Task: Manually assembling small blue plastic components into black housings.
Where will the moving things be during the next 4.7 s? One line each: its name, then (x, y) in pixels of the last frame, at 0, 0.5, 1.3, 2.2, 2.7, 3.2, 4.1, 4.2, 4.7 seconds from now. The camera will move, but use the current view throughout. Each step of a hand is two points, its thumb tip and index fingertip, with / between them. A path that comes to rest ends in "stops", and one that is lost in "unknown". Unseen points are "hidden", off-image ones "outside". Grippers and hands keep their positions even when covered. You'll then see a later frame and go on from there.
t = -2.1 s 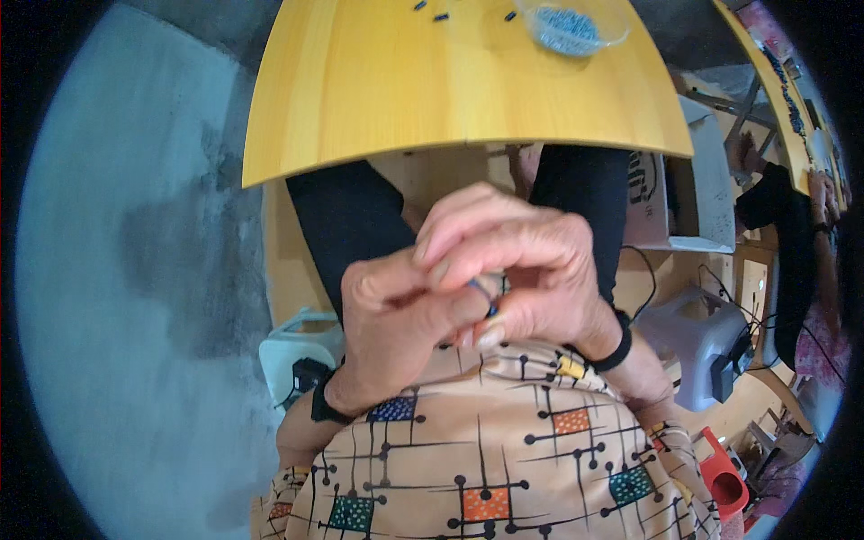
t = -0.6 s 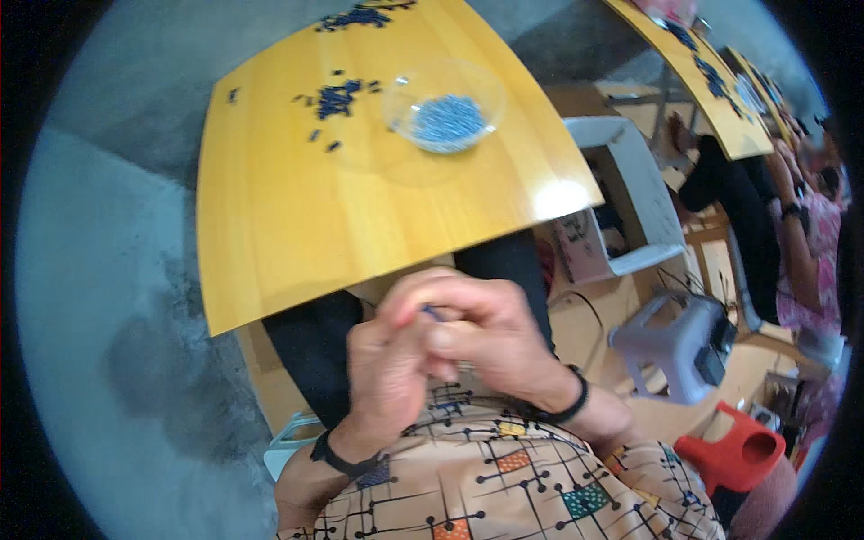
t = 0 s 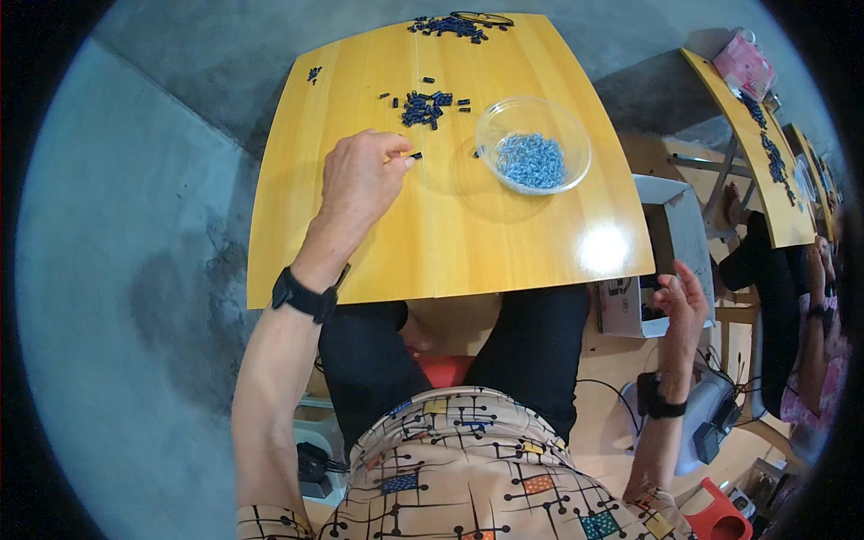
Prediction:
left hand: (404, 158)/(404, 146) (389, 128)/(388, 119) (405, 133)/(407, 126) (423, 156)/(422, 151) (424, 195)/(422, 191) (409, 200)/(407, 195) (394, 279)/(393, 271) (392, 262)/(390, 257) (391, 234)/(395, 227)
right hand: (673, 280)/(677, 263) (565, 230)/(564, 218) (564, 231)/(563, 220) (565, 228)/(564, 220) (563, 230)/(562, 220) (583, 213)/(582, 196) (515, 158)/(514, 153) (516, 158)/(518, 152) (504, 148)/(504, 146)

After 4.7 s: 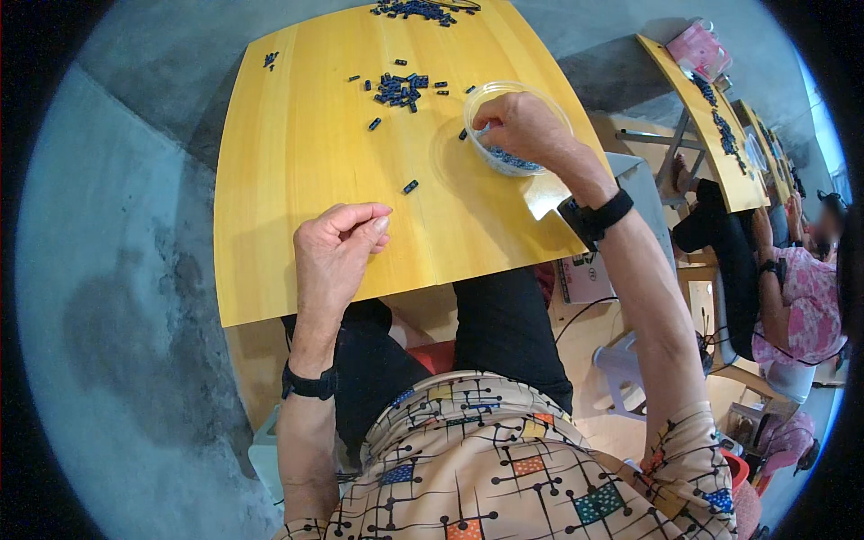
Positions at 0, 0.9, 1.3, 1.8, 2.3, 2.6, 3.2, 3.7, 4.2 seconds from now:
small blue-black plastic housing: hidden hidden hidden hidden hidden hidden hidden (396, 194) (413, 272)
left hand: (382, 219)/(385, 213) (400, 190)/(399, 184) (394, 183)/(392, 180) (397, 183)/(393, 180) (418, 183)/(409, 171) (420, 191)/(414, 179) (421, 193)/(419, 185) (387, 182)/(398, 188) (390, 259)/(412, 258)
right hand: (487, 126)/(486, 124) (496, 123)/(493, 122) (500, 110)/(497, 114) (513, 100)/(505, 110) (512, 102)/(509, 112) (523, 112)/(520, 99) (481, 137)/(481, 138) (510, 109)/(508, 118) (462, 268)/(441, 263)

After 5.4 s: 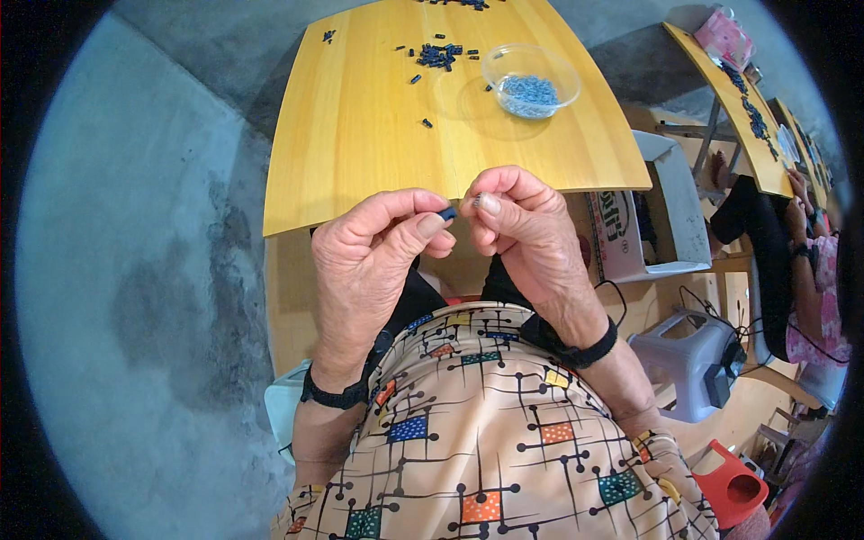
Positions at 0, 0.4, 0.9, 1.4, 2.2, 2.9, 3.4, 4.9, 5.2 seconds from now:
small blue-black plastic housing: (447, 213) (442, 216) (461, 224) (450, 219) (438, 213) (463, 224) (459, 228) (461, 246) (462, 255)
tiny light blue component: (474, 202) (465, 213) (473, 218) (470, 220) (471, 227) (479, 226) (471, 227) (473, 242) (472, 249)
left hand: (433, 217)/(435, 201) (425, 211)/(432, 205) (443, 218)/(448, 209) (434, 215)/(446, 201) (417, 216)/(429, 197) (445, 229)/(447, 208) (455, 238)/(447, 207) (452, 253)/(454, 200) (449, 263)/(456, 207)
right hand: (485, 198)/(476, 188) (473, 215)/(470, 201) (477, 221)/(478, 206) (477, 224)/(479, 211) (477, 233)/(481, 218) (483, 231)/(487, 216) (479, 228)/(477, 217) (473, 248)/(481, 235) (468, 260)/(478, 242)

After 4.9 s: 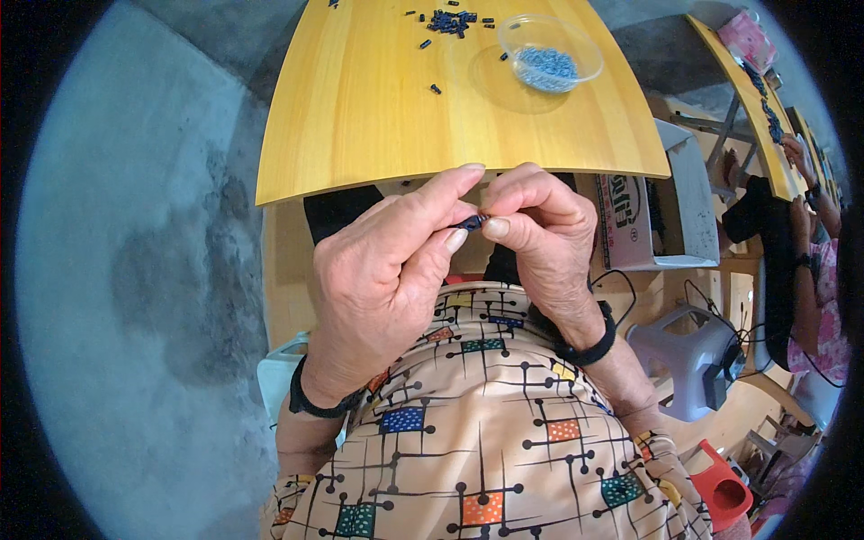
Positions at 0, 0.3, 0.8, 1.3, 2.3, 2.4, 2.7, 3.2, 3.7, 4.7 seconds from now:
small blue-black plastic housing: (470, 223) (471, 232) (472, 240) (468, 245) (462, 245) (462, 245) (455, 235) (460, 218) (460, 221) (393, 185)
tiny light blue component: (483, 219) (481, 226) (482, 236) (475, 244) (466, 243) (467, 244) (467, 234) (468, 218) (466, 220) (397, 184)
left hand: (459, 230)/(465, 169) (455, 240)/(466, 177) (457, 250)/(468, 183) (458, 249)/(473, 189) (453, 248)/(469, 191) (453, 248)/(468, 192) (447, 235)/(458, 181) (446, 220)/(449, 181) (441, 216)/(451, 211) (378, 187)/(392, 190)
right hand: (482, 226)/(493, 211) (476, 238)/(488, 219) (480, 244)/(489, 227) (472, 255)/(477, 236) (472, 240)/(470, 229) (471, 240)/(469, 229) (465, 226)/(461, 218) (460, 235)/(461, 208) (465, 223)/(461, 208) (447, 94)/(440, 79)

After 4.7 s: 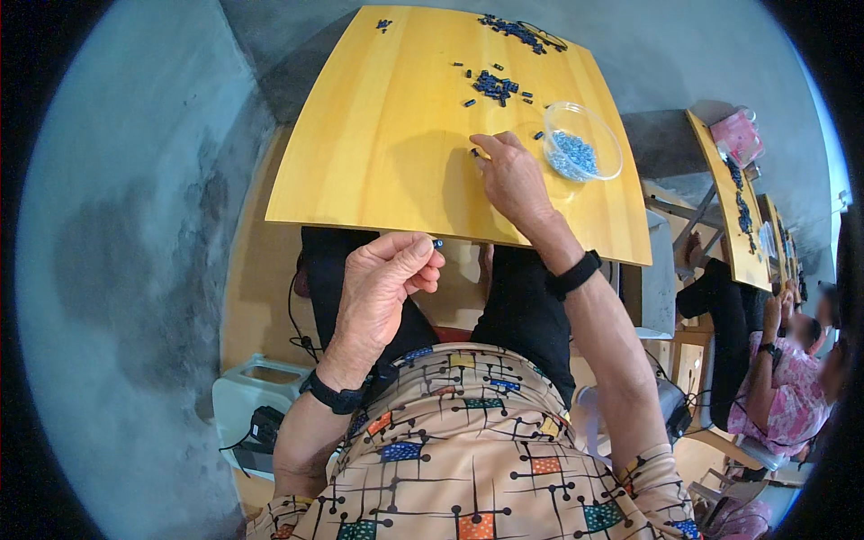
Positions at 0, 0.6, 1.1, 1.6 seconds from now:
small blue-black plastic housing: (475, 154) (498, 213) (510, 285) (510, 284)
small blue-black plastic housing: (436, 243) (434, 247) (469, 267) hidden
tiny light blue component: (440, 243) (440, 247) (474, 267) hidden
left hand: (423, 242)/(431, 247) (420, 248)/(428, 245) (458, 265)/(456, 253) unknown
right hand: (482, 160)/(479, 143) (506, 204)/(489, 199) (505, 283)/(495, 263) (504, 282)/(494, 263)

